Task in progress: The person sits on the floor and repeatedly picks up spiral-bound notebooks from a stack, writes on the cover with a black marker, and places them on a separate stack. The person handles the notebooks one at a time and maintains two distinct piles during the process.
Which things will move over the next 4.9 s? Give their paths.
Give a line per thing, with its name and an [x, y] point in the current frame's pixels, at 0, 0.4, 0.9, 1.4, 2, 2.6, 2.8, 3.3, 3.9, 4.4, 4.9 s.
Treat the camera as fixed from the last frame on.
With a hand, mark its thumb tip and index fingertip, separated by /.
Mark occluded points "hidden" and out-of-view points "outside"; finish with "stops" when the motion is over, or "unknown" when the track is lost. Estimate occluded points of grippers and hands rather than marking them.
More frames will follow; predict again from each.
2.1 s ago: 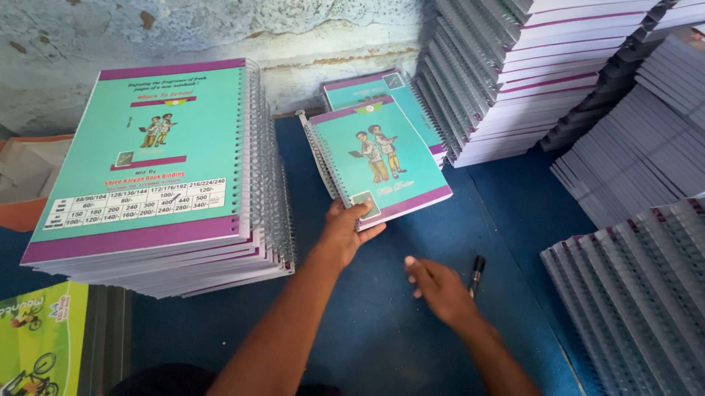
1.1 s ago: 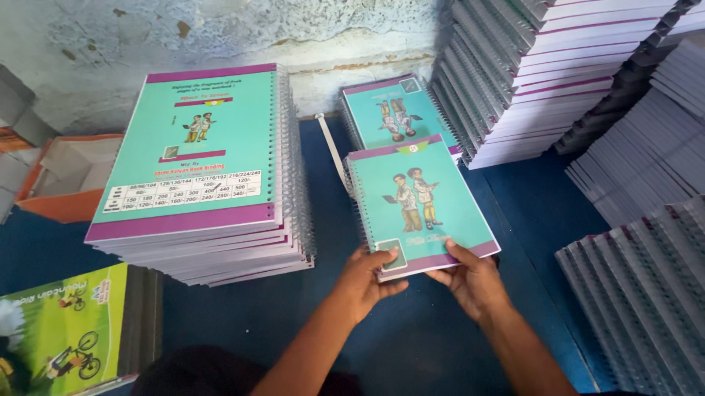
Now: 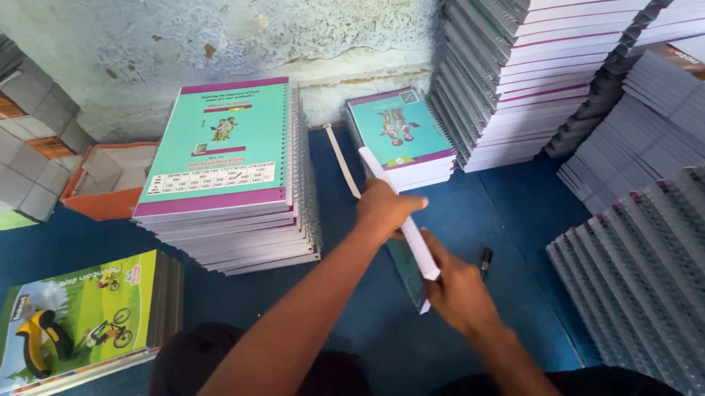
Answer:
teal spiral notebook with purple bands: [404, 230] [388, 230] [402, 235] [406, 259] [398, 272] stops
black marker: [485, 265] [485, 265] [485, 265] [485, 265] [485, 265] [486, 277] [489, 278] [483, 289] [460, 306] stops
left hand: [422, 201]/[387, 188] [391, 220]/[367, 206] [392, 227]/[381, 206] [372, 253]/[369, 238] [369, 271]/[367, 263] [375, 266]/[359, 253] [376, 267]/[360, 255] [379, 277]/[361, 263] stops
right hand: [427, 275]/[426, 227] [380, 314]/[400, 245] [451, 239]/[440, 254] [445, 261]/[450, 252] [441, 271]/[456, 262] [476, 286]/[498, 298] [480, 291]/[496, 308] [461, 284]/[462, 283] [441, 306]/[434, 304] [439, 307]/[433, 305] [436, 309]/[430, 308]

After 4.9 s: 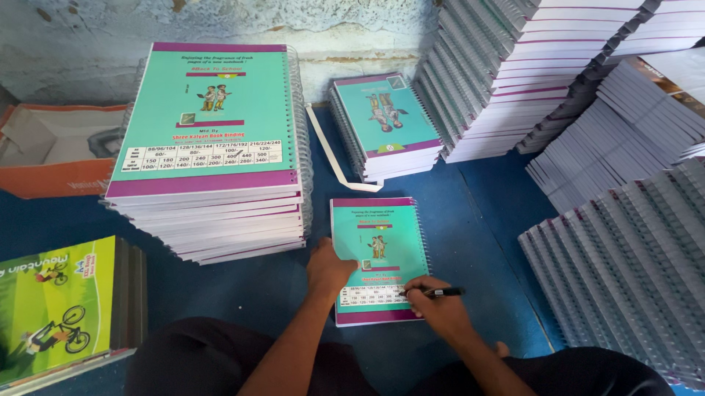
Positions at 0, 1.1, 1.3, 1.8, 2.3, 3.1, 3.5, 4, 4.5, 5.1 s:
teal spiral notebook with purple bands: [380, 260] [380, 260] [380, 260] [380, 260] [380, 260] [380, 260] [380, 259] [385, 241] [406, 221] [423, 218]
black marker: [433, 291] [486, 250] [481, 248] [465, 259] [472, 251] stops
left hand: [357, 265]/[333, 245] [356, 264]/[334, 246] [356, 264]/[333, 245] [355, 266]/[332, 246] [348, 254]/[335, 253] [349, 265]/[337, 255] [349, 263]/[336, 254] [361, 248]/[349, 224] [384, 221]/[376, 191] [384, 211]/[397, 188]
right hand: [412, 293]/[405, 291] [462, 250]/[469, 262] [457, 258]/[468, 270] [451, 274]/[470, 289] [421, 274]/[436, 262] [410, 278]/[434, 261] [409, 280]/[434, 262] [407, 275]/[429, 265] [415, 264]/[428, 250] [443, 231]/[459, 206]

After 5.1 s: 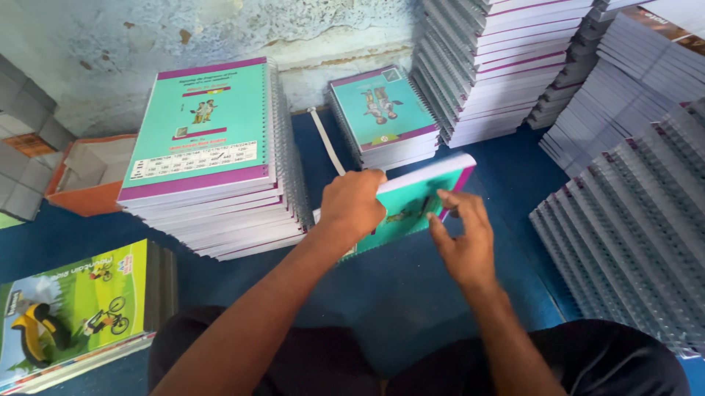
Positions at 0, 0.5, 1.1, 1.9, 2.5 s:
teal spiral notebook with purple bands: [399, 205] [386, 227] [398, 231] [419, 210] [393, 162]
left hand: [372, 203]/[383, 180] [381, 216]/[394, 213] [389, 203]/[401, 138] [359, 219]/[362, 211] [329, 144]/[330, 137]
right hand: [429, 217]/[440, 191] [412, 240]/[420, 211] [417, 241]/[421, 217] [460, 216]/[460, 202] [444, 169]/[442, 169]

